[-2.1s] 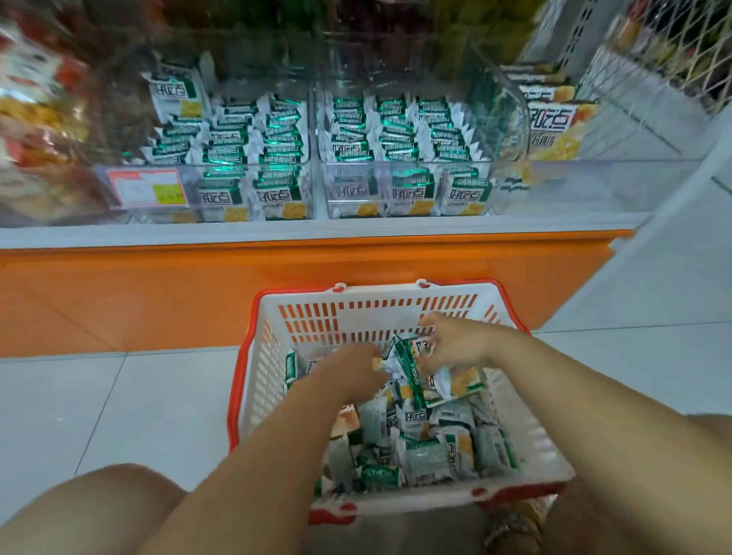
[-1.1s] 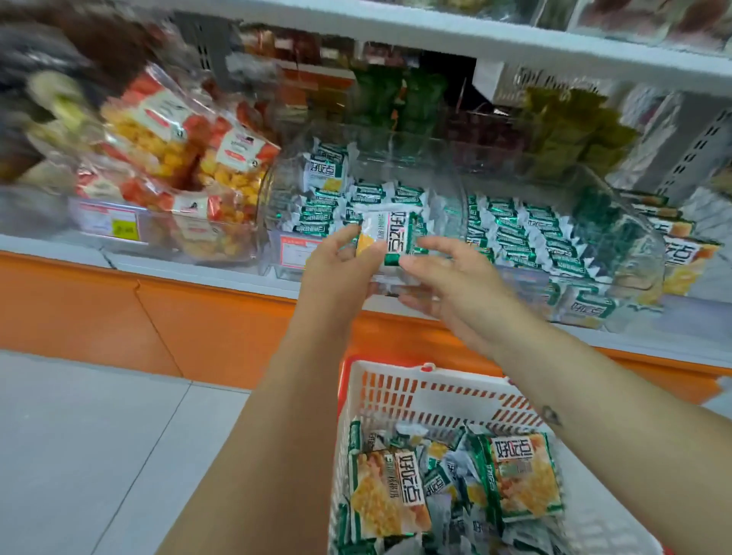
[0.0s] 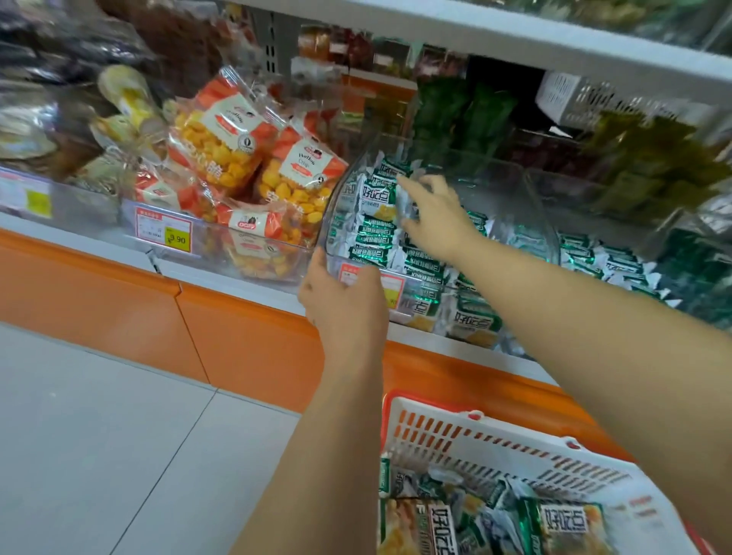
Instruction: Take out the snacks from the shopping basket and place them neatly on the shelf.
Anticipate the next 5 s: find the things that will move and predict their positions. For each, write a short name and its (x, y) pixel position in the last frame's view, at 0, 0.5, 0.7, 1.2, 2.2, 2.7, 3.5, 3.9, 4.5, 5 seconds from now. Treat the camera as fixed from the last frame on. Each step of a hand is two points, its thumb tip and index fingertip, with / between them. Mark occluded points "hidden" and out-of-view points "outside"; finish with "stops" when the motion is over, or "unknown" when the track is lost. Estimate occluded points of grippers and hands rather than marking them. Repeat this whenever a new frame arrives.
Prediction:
small green and white cracker packet: hidden hidden hidden outside (440, 368) (443, 209) (380, 203) (374, 204) stops
left hand: (363, 266)/(317, 241) (415, 357)/(428, 379) (410, 414)/(411, 398) (383, 457)/(395, 431) (466, 374)/(469, 359) (422, 225)/(423, 201) (379, 283)/(395, 272) (460, 457)/(467, 445) (445, 518)/(446, 486) (445, 520)/(443, 489)
right hand: (402, 217)/(398, 176) (477, 380)/(462, 380) (490, 461)/(481, 459) outside (532, 418)/(549, 430) (466, 218)/(486, 208) (422, 216)/(411, 191) (513, 438)/(500, 433) (519, 532)/(517, 506) (536, 520)/(537, 527)

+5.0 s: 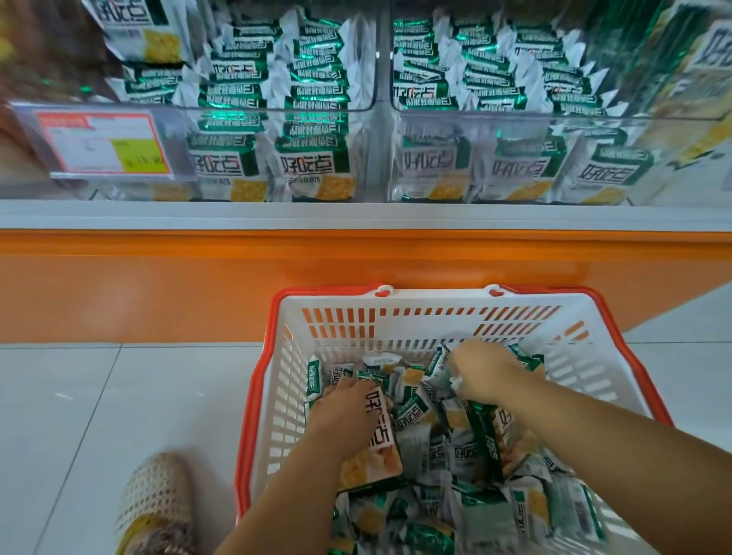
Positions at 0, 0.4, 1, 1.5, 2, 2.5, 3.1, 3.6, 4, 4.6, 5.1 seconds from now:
small green and white cracker packet: (448, 368) (390, 335) (117, 25) (130, 35) (137, 45) stops
small green and white cracker packet: hidden hidden hidden hidden hidden hidden (440, 361) (448, 366) (447, 367) (388, 317) (171, 101)
left hand: (374, 403)/(374, 374) (375, 363)/(367, 327) (69, 55)/(67, 33) outside (32, 144)/outside (297, 355)/(309, 331) (361, 406)/(356, 371) (361, 409)/(358, 382) (358, 416)/(357, 395) (299, 282)/(314, 241) (134, 115)/(138, 48)
right hand: (468, 375)/(468, 382) (402, 325)/(389, 311) (66, 46)/(145, 39) (119, 19)/outside (141, 20)/outside (413, 324)/(403, 319) (435, 372)/(448, 340) (478, 362)/(472, 368) (459, 367)/(470, 359) (384, 327)/(402, 306) (165, 131)/(210, 13)

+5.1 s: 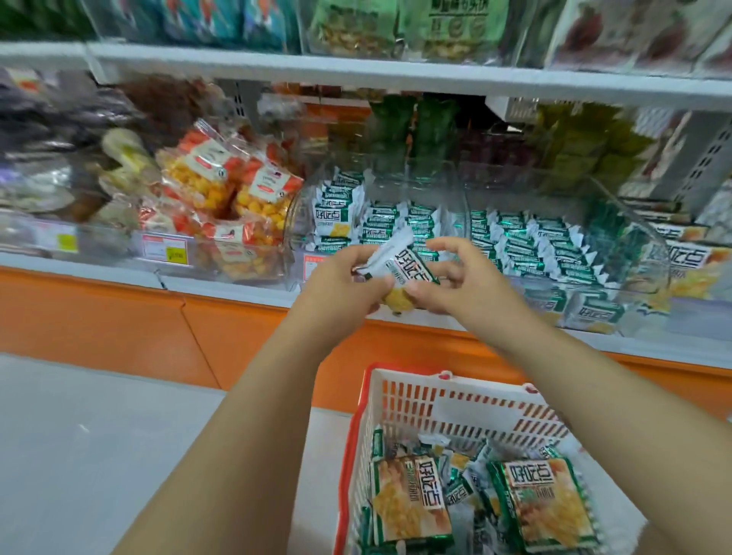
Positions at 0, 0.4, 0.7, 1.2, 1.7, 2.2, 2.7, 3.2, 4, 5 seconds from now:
small green and white cracker packet: (399, 271) (346, 212) (328, 226) (328, 227) (328, 227) (328, 227) (328, 227) (328, 227) hidden hidden
small green and white cracker packet: hidden hidden hidden hidden hidden (478, 452) (480, 412) (403, 297) (327, 233) (329, 232)
left hand: (392, 276)/(396, 256) (314, 257)/(295, 227) (324, 272)/(295, 239) (370, 302)/(373, 270) (424, 448)/(423, 426) (427, 481)/(424, 450) (437, 405)/(437, 398) (390, 294)/(393, 279) (311, 279)/(284, 248) (417, 431)/(421, 423)
right hand: (402, 283)/(416, 245) (353, 213)/(362, 193) (336, 226)/(338, 210) (385, 272)/(374, 268) (495, 419)/(489, 420) (481, 457)/(464, 441) (469, 418)/(482, 416) (400, 297)/(411, 250) (332, 233)/(334, 225) (468, 426)/(462, 427)

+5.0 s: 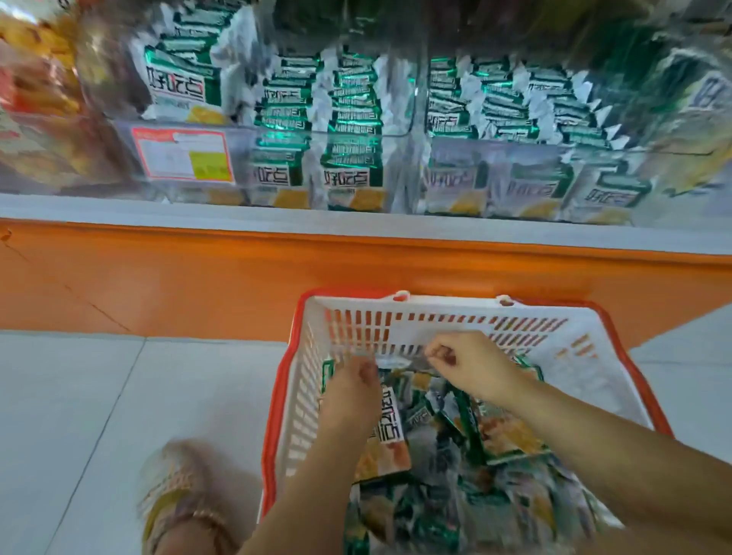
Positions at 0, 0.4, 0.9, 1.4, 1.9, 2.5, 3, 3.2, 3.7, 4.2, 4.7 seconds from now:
small green and white cracker packet: hidden (448, 402) (430, 374) (384, 247) (194, 96) (162, 102) stops
small green and white cracker packet: hidden hidden hidden hidden hidden hidden hidden hidden (423, 395) (425, 395) (384, 296)
left hand: (368, 368)/(374, 356) (387, 424)/(379, 388) (416, 412)/(403, 368) (410, 282)/(398, 276) (213, 128)/(220, 111) (164, 177)/(160, 135) (208, 207)/(215, 172) (330, 306)/(337, 283) (383, 424)/(378, 393) (386, 426)/(381, 397) (315, 261)/(324, 243)
right hand: (430, 356)/(423, 356) (450, 421)/(432, 394) (416, 369)/(420, 351) (334, 142)/(352, 203) (227, 115)/(243, 76) (171, 106)/(175, 77) (260, 131)/(241, 108) (380, 252)/(365, 249) (441, 399)/(420, 378) (443, 402)/(437, 405) (386, 286)/(386, 268)

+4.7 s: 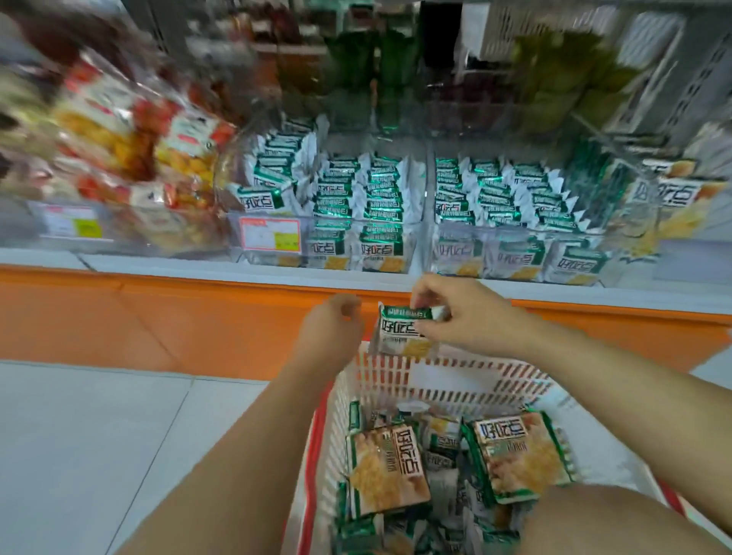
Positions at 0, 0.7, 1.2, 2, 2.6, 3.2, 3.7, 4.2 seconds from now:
small green and white cracker packet: (406, 331) (325, 160) (301, 184) (265, 195) (263, 202) stops
left hand: (354, 308)/(360, 295) (261, 194)/(273, 170) (273, 197)/(283, 167) (263, 170)/(275, 153) (267, 187)/(284, 160) (368, 296)/(378, 287) (408, 451)/(407, 419) (405, 456)/(405, 429)
right hand: (407, 325)/(408, 312) (335, 150)/(331, 142) (307, 176)/(303, 168) (277, 173)/(276, 149) (290, 192)/(285, 161) (402, 300)/(389, 300) (455, 449)/(441, 434) (459, 448)/(458, 456)

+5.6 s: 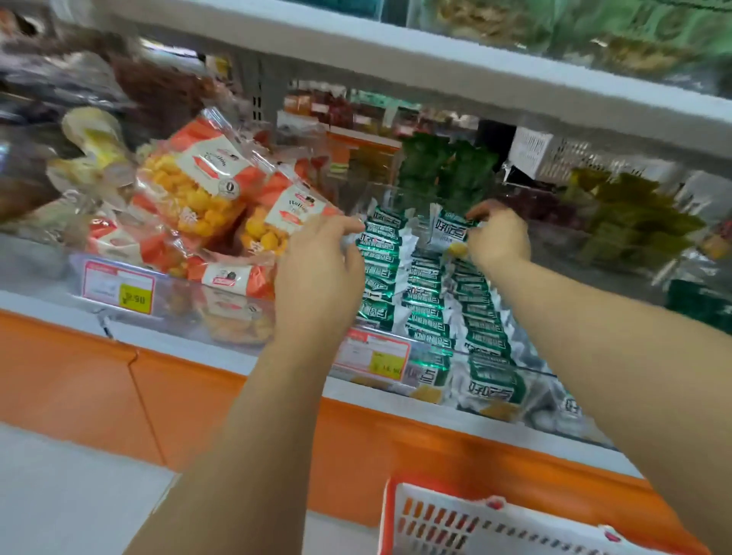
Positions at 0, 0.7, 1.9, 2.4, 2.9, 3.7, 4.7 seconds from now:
small green and white cracker packet: (453, 231) (433, 226) (435, 222) (434, 233) stops
left hand: (348, 238)/(360, 219) (349, 251)/(361, 240) (349, 252)/(361, 243) (349, 253)/(361, 243) (361, 277)/(378, 264) outside outside
right hand: (470, 231)/(467, 212) (424, 252)/(397, 211) (439, 232)/(454, 217) (443, 257)/(427, 209) (457, 264)/(428, 233) outside outside/(550, 536)

